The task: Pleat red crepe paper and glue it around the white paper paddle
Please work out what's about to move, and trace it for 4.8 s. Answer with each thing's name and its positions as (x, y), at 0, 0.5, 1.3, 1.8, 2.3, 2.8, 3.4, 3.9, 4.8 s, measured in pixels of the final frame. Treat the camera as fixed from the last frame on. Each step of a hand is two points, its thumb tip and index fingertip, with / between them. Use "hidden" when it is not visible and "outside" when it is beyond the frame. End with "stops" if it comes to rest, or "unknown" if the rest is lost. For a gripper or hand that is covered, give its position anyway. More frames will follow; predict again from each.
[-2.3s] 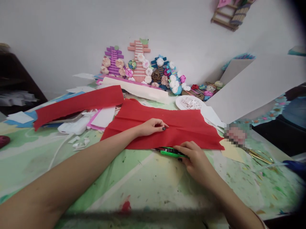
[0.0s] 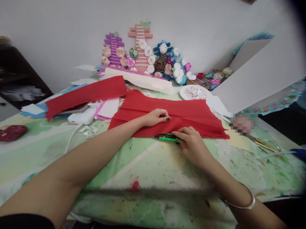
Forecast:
left hand: (170, 119)/(168, 120) (168, 119)/(167, 121) (170, 119)/(168, 121) (169, 121)/(167, 122) (169, 120)/(167, 122) (169, 120)/(168, 122) (170, 120)/(168, 121) (167, 122)/(166, 122) (144, 124)/(142, 121)
right hand: (183, 141)/(170, 134) (189, 145)/(175, 138) (181, 142)/(169, 136) (184, 146)/(170, 139) (182, 145)/(169, 138) (185, 146)/(170, 139) (178, 145)/(166, 138) (181, 146)/(168, 139) (177, 143)/(166, 136)

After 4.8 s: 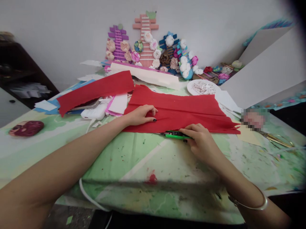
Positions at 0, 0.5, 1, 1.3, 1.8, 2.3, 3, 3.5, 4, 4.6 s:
green utility knife: (176, 135) (176, 134) (175, 135) (179, 139) (177, 137) (171, 135) (178, 139) (176, 140) (178, 140) (170, 134)
right hand: (190, 138)/(177, 132) (190, 138)/(177, 132) (188, 138)/(176, 132) (192, 142)/(180, 136) (190, 141)/(178, 134) (183, 138)/(172, 132) (192, 142)/(179, 135) (189, 144)/(176, 137) (192, 144)/(178, 137) (183, 137)/(170, 132)

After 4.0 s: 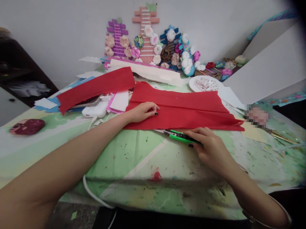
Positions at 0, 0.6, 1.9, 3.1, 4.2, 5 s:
green utility knife: (181, 137) (173, 132) (181, 137) (172, 129) (168, 134) (170, 136)
right hand: (196, 141)/(182, 134) (187, 134)/(174, 129) (194, 141)/(181, 133) (185, 132)/(172, 127) (182, 139)/(168, 133) (184, 139)/(170, 133)

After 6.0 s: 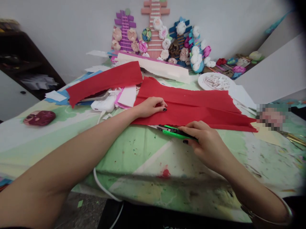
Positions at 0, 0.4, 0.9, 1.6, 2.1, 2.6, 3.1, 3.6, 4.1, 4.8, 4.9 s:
green utility knife: (176, 132) (171, 132) (174, 134) (172, 134) (170, 136) (166, 135) (162, 134) (162, 133) (157, 133) (156, 133) (155, 132)
right hand: (191, 138)/(177, 130) (186, 137)/(173, 131) (189, 140)/(176, 134) (186, 141)/(174, 138) (185, 142)/(174, 142) (181, 141)/(172, 142) (177, 141)/(168, 140) (177, 142)/(169, 143) (170, 142)/(161, 138) (169, 141)/(160, 138) (168, 141)/(159, 137)

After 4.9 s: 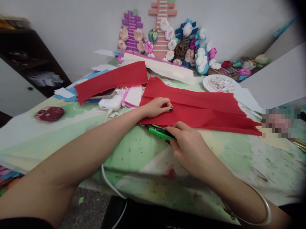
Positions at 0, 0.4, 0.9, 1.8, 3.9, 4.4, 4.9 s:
green utility knife: (161, 132) (156, 133) (155, 137) (216, 159) hidden (303, 153) (303, 153)
large red crepe paper sheet: (193, 108) (192, 108) (192, 108) (192, 109) (192, 109) (192, 109) (180, 116)
right hand: (174, 141)/(165, 137) (168, 142)/(161, 139) (163, 147)/(159, 145) (239, 168)/(222, 157) unknown

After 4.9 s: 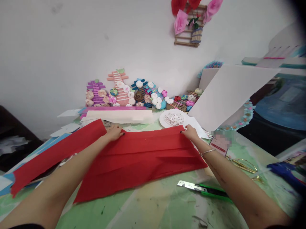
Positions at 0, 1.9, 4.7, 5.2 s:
green utility knife: (208, 190) (208, 190) (252, 161) (255, 164)
large red crepe paper sheet: (146, 158) (148, 148) (154, 188) (154, 188)
left hand: (125, 134)/(122, 131) (68, 202)/(78, 196) unknown

